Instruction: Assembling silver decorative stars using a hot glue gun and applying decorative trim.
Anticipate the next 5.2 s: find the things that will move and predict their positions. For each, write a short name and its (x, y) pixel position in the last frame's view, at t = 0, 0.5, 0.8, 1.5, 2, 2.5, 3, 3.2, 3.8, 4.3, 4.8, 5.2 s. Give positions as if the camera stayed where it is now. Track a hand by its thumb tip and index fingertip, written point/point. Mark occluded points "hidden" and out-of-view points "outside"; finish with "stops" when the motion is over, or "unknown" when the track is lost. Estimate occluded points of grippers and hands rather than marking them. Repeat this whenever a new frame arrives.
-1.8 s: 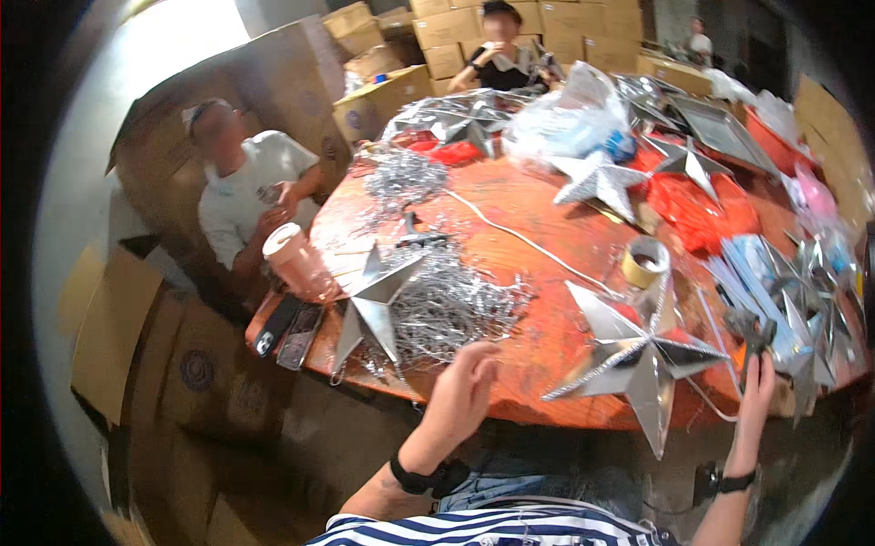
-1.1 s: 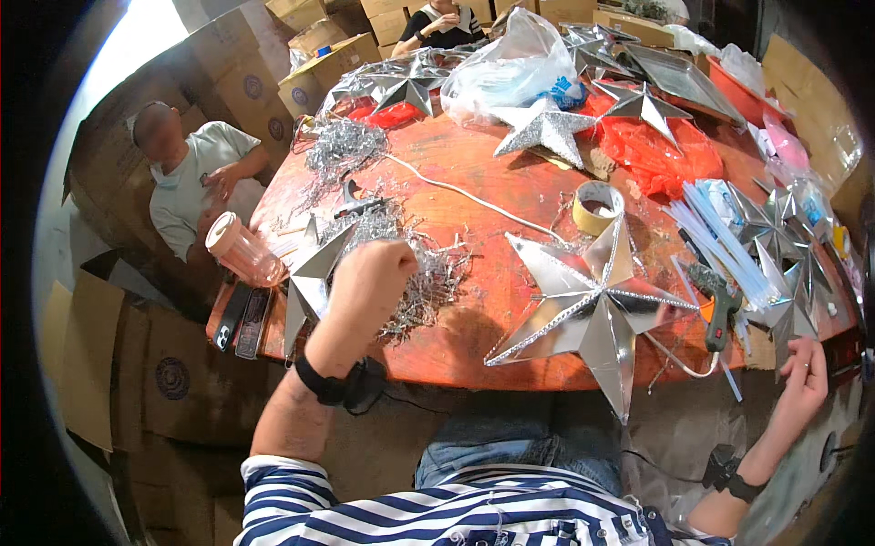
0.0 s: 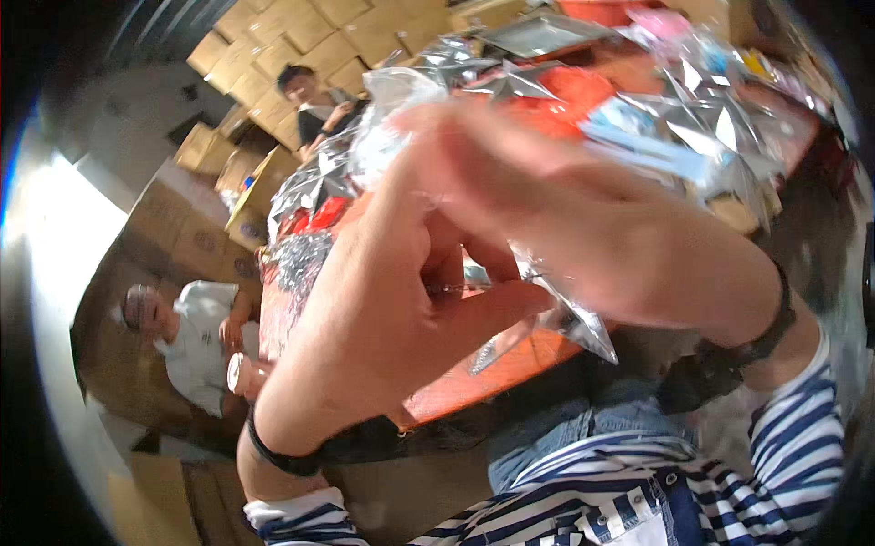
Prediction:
large silver star: (547, 300) (547, 300) (547, 300) (547, 300) (547, 300) (547, 300) (547, 300) (547, 300) (547, 300) (539, 260) (518, 227) (576, 51)
silver beaded trim strip: (458, 288) (571, 300) (591, 305) (589, 314) (590, 318) (587, 321) (585, 319) (585, 319) (582, 315) (568, 296) hidden hidden
left hand: (502, 291)/(470, 172) (505, 303)/(511, 296) (492, 297)/(493, 295) (526, 270)/(515, 274) (529, 268)/(523, 263) (528, 269)/(520, 266) (528, 267)/(520, 267) (528, 266)/(521, 267) (530, 265)/(526, 263) (438, 258)/(448, 256) (426, 345)/(434, 359) (462, 345)/(465, 344)
right hand: (449, 141)/(446, 178) (611, 290)/(613, 294) (674, 308)/(676, 323) (657, 352)/(667, 360) (651, 375)/(659, 374) (649, 375)/(657, 379) (647, 371)/(658, 377) (646, 373)/(657, 378) (640, 367)/(645, 368) (595, 334)/(611, 303) (622, 228)/(609, 195) (582, 58)/(591, 54)

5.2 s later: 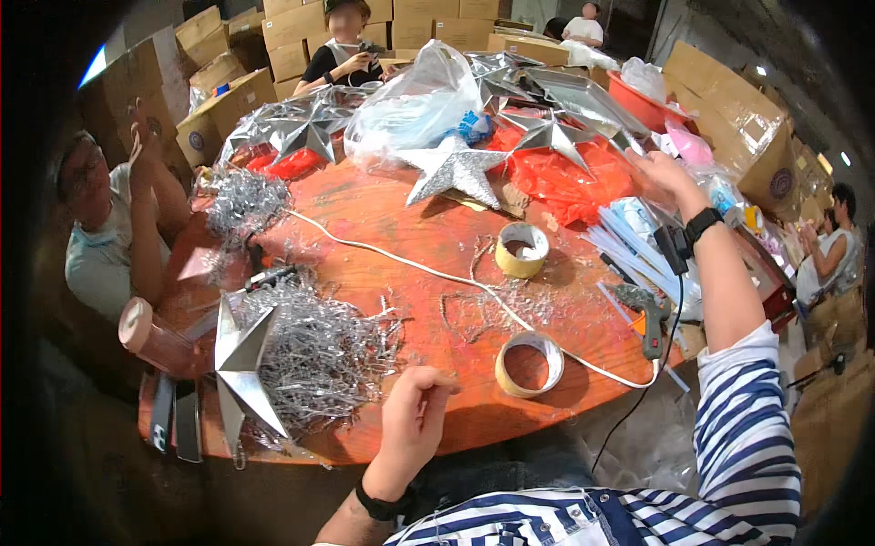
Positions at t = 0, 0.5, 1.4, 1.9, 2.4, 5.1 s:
large silver star: (625, 145) hidden hidden hidden (633, 166) (633, 166)
large clear plastic bag: (649, 444) (649, 444) (662, 432) (662, 448) (655, 449) (685, 410)
left hand: (436, 387)/(442, 388) (435, 383)/(426, 372) (620, 452)/(626, 427) (663, 524)/(664, 504) (628, 469)/(632, 451) (646, 419)/(639, 420)
right hand: (629, 155)/(633, 153) (703, 420)/(701, 417) (673, 485)/(673, 477) (666, 492)/(665, 494) (622, 532)/(615, 527) (644, 424)/(639, 411)

